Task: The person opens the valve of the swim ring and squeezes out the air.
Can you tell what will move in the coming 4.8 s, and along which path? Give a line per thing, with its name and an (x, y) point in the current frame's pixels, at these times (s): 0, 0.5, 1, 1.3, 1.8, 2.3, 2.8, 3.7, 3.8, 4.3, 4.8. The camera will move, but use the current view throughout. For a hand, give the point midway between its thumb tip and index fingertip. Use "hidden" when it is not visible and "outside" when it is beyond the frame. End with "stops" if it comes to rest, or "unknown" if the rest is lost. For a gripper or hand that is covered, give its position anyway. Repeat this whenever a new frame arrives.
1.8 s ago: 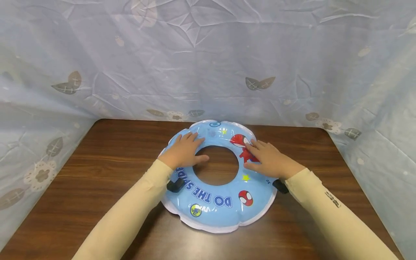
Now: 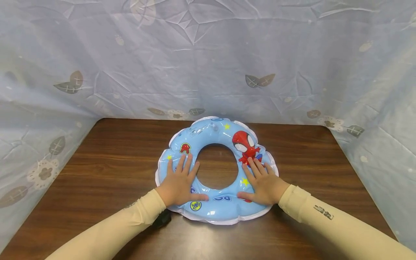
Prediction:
blue Spider-Man swim ring: (216, 170) (217, 173) (216, 173) (217, 172) (216, 170) (217, 169) (217, 170) (216, 172) (215, 178) (218, 183) (217, 183)

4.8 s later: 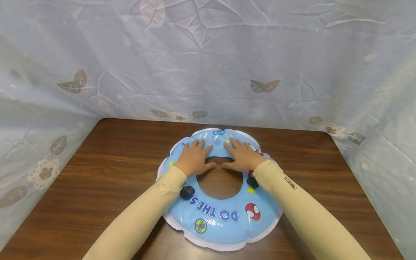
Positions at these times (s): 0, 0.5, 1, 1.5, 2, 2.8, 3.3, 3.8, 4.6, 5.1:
blue Spider-Man swim ring: (220, 186) (220, 186) (220, 187) (221, 189) (221, 189) (221, 189) (220, 188) (220, 189) (220, 185) (221, 178)
left hand: (214, 154) (214, 154) (210, 144) (211, 146) (198, 164) (205, 182) (208, 209) (210, 204) (206, 197) (202, 187)
right hand: (222, 153) (222, 156) (227, 151) (228, 153) (246, 171) (245, 180) (237, 200) (234, 204) (239, 197) (241, 186)

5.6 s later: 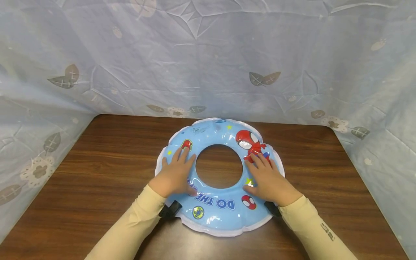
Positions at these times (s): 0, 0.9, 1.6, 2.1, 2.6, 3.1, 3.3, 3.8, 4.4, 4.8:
right hand: (245, 174) (243, 176) (242, 182) (241, 182) unknown

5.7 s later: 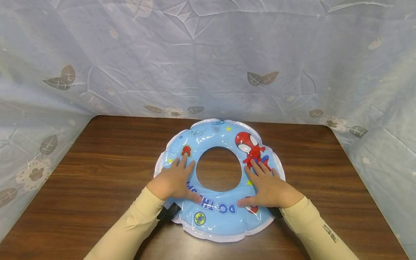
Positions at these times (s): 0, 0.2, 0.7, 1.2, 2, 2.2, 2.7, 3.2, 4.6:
right hand: (240, 183) (240, 183) (240, 183) (240, 183) (240, 183) (240, 183) (241, 183) (238, 159) unknown

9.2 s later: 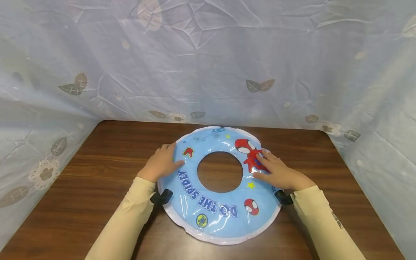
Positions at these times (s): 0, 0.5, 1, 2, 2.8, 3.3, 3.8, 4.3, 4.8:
left hand: (179, 152) (175, 151) (167, 150) (172, 156) (199, 172) unknown
right hand: (254, 165) (254, 168) (259, 163) (259, 166) (248, 174) (247, 175) (245, 181) (248, 200) (247, 201)

